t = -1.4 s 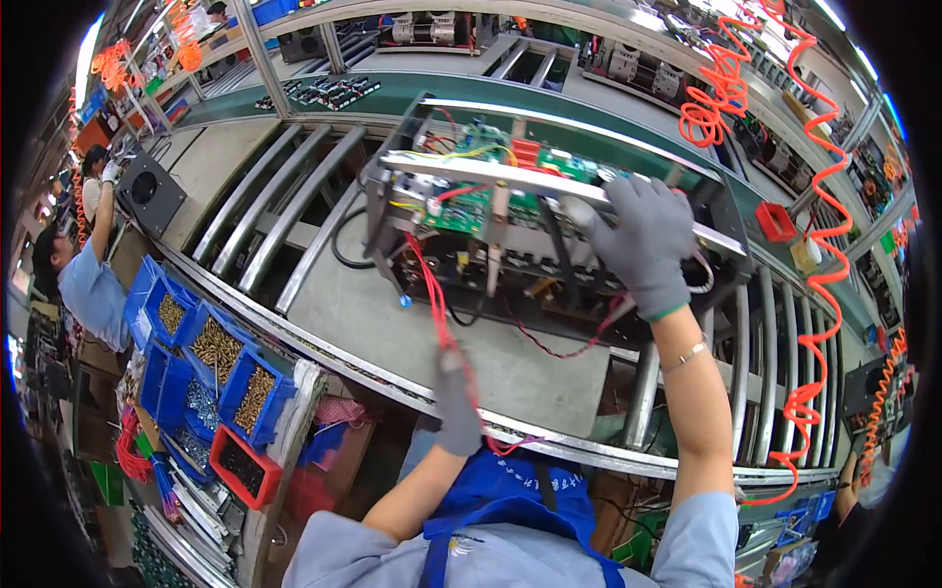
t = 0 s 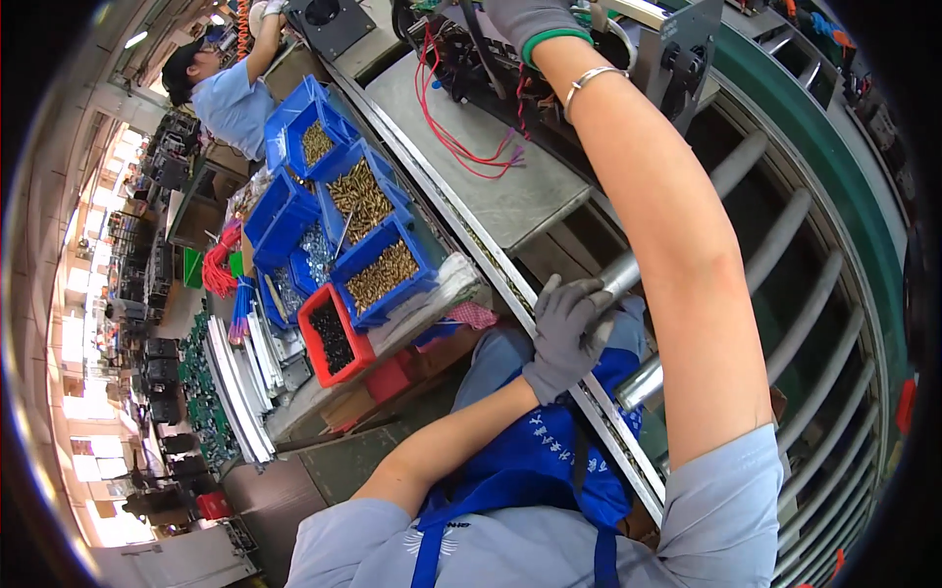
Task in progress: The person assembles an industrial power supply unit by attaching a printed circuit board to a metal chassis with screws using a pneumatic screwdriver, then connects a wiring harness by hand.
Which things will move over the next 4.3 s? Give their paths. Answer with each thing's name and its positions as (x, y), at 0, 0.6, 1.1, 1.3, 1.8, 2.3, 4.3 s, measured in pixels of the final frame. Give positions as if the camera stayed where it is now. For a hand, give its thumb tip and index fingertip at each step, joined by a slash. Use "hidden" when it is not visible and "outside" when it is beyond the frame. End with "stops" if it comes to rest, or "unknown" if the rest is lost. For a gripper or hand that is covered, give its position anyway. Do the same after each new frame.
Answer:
open power supply chassis with red wires: (552, 51) (503, 67) (500, 32) (499, 20) (489, 45) hidden hidden
grey conveyor pallet board: (486, 135) (454, 135) (501, 130) (517, 128) (480, 125) hidden hidden
round pink stool: hidden hidden (420, 538) (420, 538) (410, 549) (421, 563) hidden
left hand: (609, 322)/(604, 294) (621, 327)/(615, 316) (644, 335)/(636, 327) (591, 387)/(598, 380) (377, 547)/(392, 551) (375, 563)/(392, 560) outside

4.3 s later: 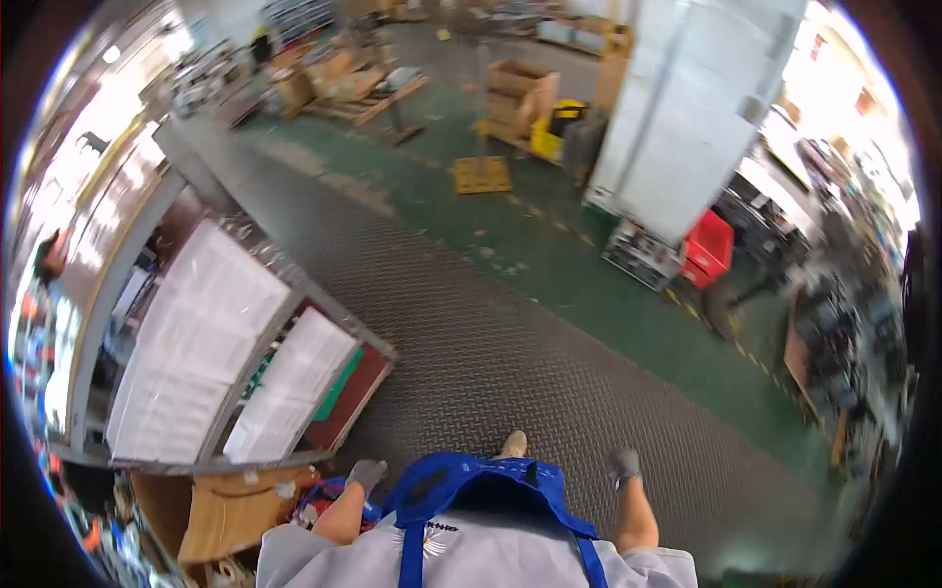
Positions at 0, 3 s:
left hand: (385, 471)/(380, 465) (221, 179)/(220, 184)
right hand: (611, 462)/(611, 464) (274, 129)/(277, 129)

